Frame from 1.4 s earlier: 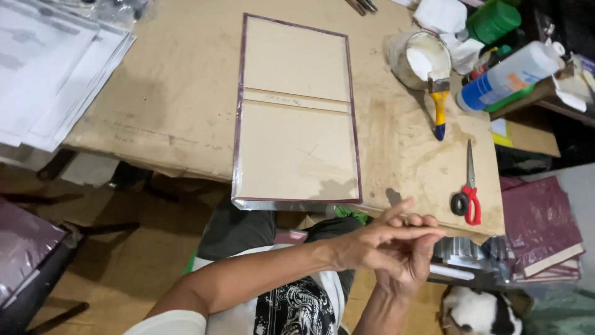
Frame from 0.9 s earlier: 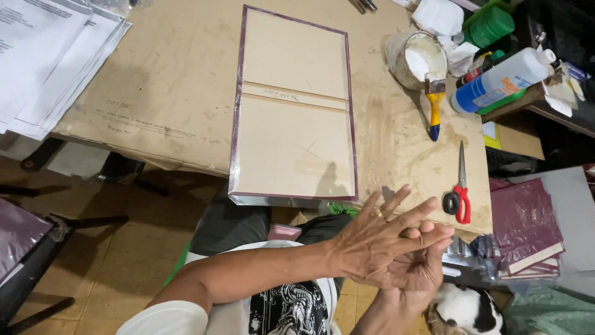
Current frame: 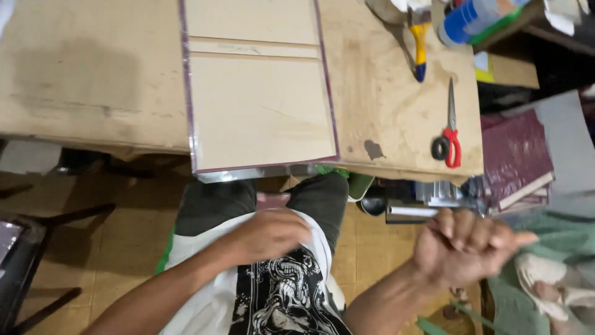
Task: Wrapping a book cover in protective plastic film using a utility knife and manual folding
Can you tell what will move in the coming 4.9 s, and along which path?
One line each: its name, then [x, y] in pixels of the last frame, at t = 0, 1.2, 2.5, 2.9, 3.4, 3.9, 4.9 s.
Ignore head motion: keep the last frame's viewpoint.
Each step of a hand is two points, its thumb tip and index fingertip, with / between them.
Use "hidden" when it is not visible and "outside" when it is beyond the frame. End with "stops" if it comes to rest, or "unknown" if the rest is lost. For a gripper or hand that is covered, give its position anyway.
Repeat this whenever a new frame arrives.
maroon plastic-wrapped hardback book cover: [256, 53] [256, 53] [267, 20] [266, 16] [282, 8] [281, 17] [270, 19]
glue brush with yellow and blue handle: [419, 35] [419, 35] [419, 35] [419, 35] [422, 35] [409, 114] [325, 151]
left hand: [302, 238]/[309, 243] [191, 84]/[188, 61] [272, 82]/[261, 39] [273, 82]/[261, 39] [270, 80]/[257, 39] [270, 87]/[258, 41] [275, 87]/[261, 41]
right hand: [533, 242]/[485, 256] [360, 114]/[358, 110] [319, 99]/[330, 75] [319, 101]/[330, 73] [433, 35]/[421, 35] [409, 114]/[408, 107] [331, 178]/[326, 166]

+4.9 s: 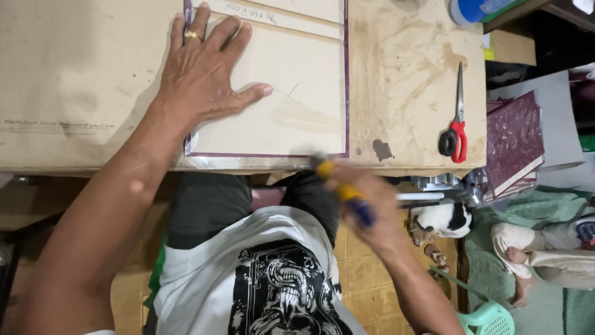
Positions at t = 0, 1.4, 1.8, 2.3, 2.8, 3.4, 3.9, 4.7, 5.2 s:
maroon plastic-wrapped hardback book cover: [268, 21] [265, 19] [259, 15] [258, 19] [259, 19] [258, 20] [258, 19] [261, 11] [265, 20]
glue brush with yellow and blue handle: [337, 181] [297, 192] [249, 255] [200, 265] [188, 224] [186, 211] [168, 213] [302, 181] [348, 203]
left hand: [267, 88]/[247, 28] [266, 88]/[241, 28] [264, 82]/[239, 21] [260, 81]/[239, 25] [259, 72]/[239, 27] [259, 70]/[239, 25] [258, 73]/[239, 27] [254, 70]/[239, 26] [253, 71]/[238, 29]
right hand: [341, 208]/[333, 188] [311, 207]/[295, 196] [279, 246]/[247, 257] [209, 275]/[205, 259] [219, 220]/[206, 223] [200, 212]/[199, 197] [200, 214]/[176, 205] [299, 196]/[294, 174] [354, 210]/[347, 211]

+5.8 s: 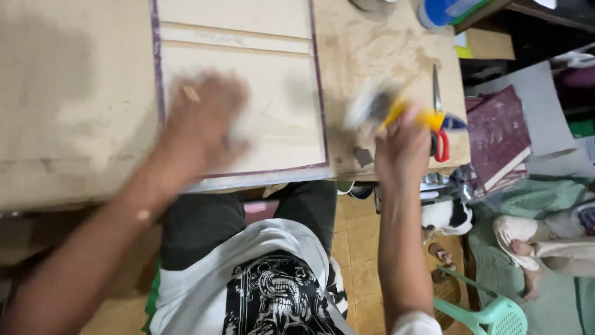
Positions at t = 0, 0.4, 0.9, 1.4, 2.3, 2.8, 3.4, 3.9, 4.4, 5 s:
maroon plastic-wrapped hardback book cover: [236, 43] [241, 47] [242, 43] [241, 39] [242, 40] [240, 41] [225, 43] [220, 44] [229, 41] [230, 38]
glue brush with yellow and blue handle: [404, 113] [398, 26] [402, 22] stops
left hand: [246, 145]/[244, 94] [255, 191]/[259, 179] [250, 176]/[251, 178] [279, 188]/[285, 175] [285, 174]/[284, 170] [284, 166]/[278, 171] [146, 167]/[149, 162] [147, 177]/[138, 178] [162, 180]/[145, 178] [173, 168]/[182, 124]
right hand: [408, 117]/[393, 126] [403, 25]/[391, 23] [351, 141]/[345, 132] [334, 165]/[326, 158] [328, 165]/[326, 161] [316, 173]/[323, 133] [318, 166]/[314, 132] [317, 168]/[314, 132] [317, 165]/[315, 131] [323, 156]/[314, 131]

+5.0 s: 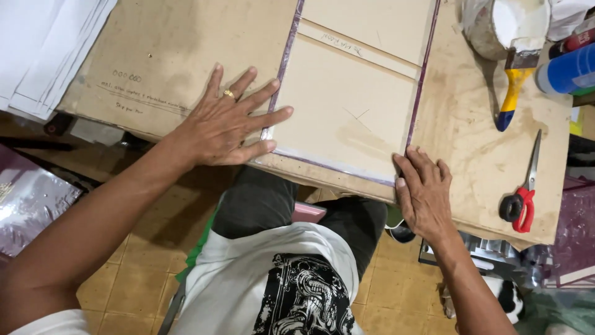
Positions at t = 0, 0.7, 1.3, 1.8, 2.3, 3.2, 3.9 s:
left hand: [272, 146]/[291, 112] [341, 161]/[346, 117] [349, 160]/[347, 112] [338, 133]/[343, 103] [278, 148]/[295, 93] [329, 162]/[321, 80] [378, 168]/[386, 119]
right hand: [397, 182]/[395, 156] [375, 177]/[390, 135] [350, 151]/[339, 125] [349, 155]/[342, 126] [302, 162]/[316, 106] [374, 143]/[363, 125] [396, 170]/[395, 139]

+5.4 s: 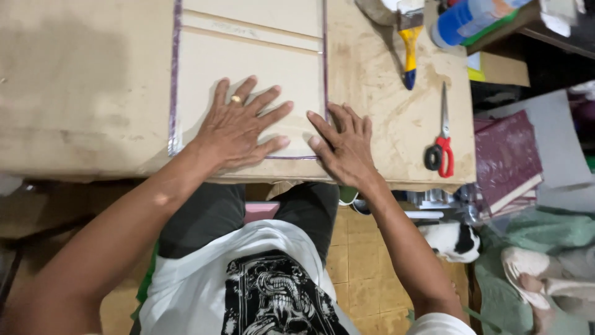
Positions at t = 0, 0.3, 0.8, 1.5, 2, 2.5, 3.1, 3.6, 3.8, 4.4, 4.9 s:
maroon plastic-wrapped hardback book cover: [251, 35] [248, 39] [248, 42] [241, 38] [238, 32] [241, 38] [242, 42] [237, 148] [251, 154] [253, 151] [228, 119]
left hand: [286, 146]/[288, 110] [284, 149]/[287, 112] [308, 149]/[303, 108] [225, 152]/[220, 101] [196, 155]/[193, 93] [201, 142]/[195, 97] [172, 119]/[163, 95] [104, 125]/[96, 111] [103, 60]/[134, 53] [136, 57]/[156, 68] [86, 145]/[100, 122]
right hand: [313, 143]/[309, 116] [322, 160]/[323, 122] [321, 149]/[319, 121] [231, 168]/[227, 110] [256, 153]/[247, 109] [207, 147]/[220, 100] [347, 123]/[343, 107] [354, 155]/[358, 169] [358, 128]/[340, 134] [360, 102]/[341, 108] [345, 127]/[323, 117]

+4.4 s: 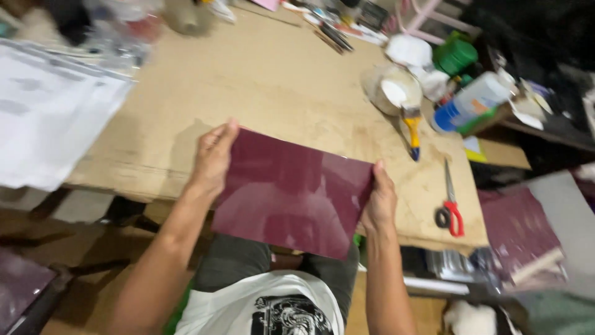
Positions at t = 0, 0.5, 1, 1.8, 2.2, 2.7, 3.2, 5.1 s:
maroon plastic-wrapped hardback book cover: [296, 193] [279, 168] [262, 196] [277, 212] [284, 201] [272, 247] [283, 171] [303, 158]
left hand: [229, 123]/[239, 131] [188, 175]/[194, 163] [208, 168]/[218, 160] [225, 179]/[238, 166] [220, 174]/[236, 168] [176, 160]/[193, 184] [232, 174]/[239, 154] unknown
right hand: [378, 161]/[364, 166] [367, 178]/[350, 171] [325, 245]/[316, 258] [328, 162]/[342, 146] [347, 165]/[339, 158] [346, 249]/[337, 241] [347, 223]/[337, 208] [367, 178]/[366, 174]

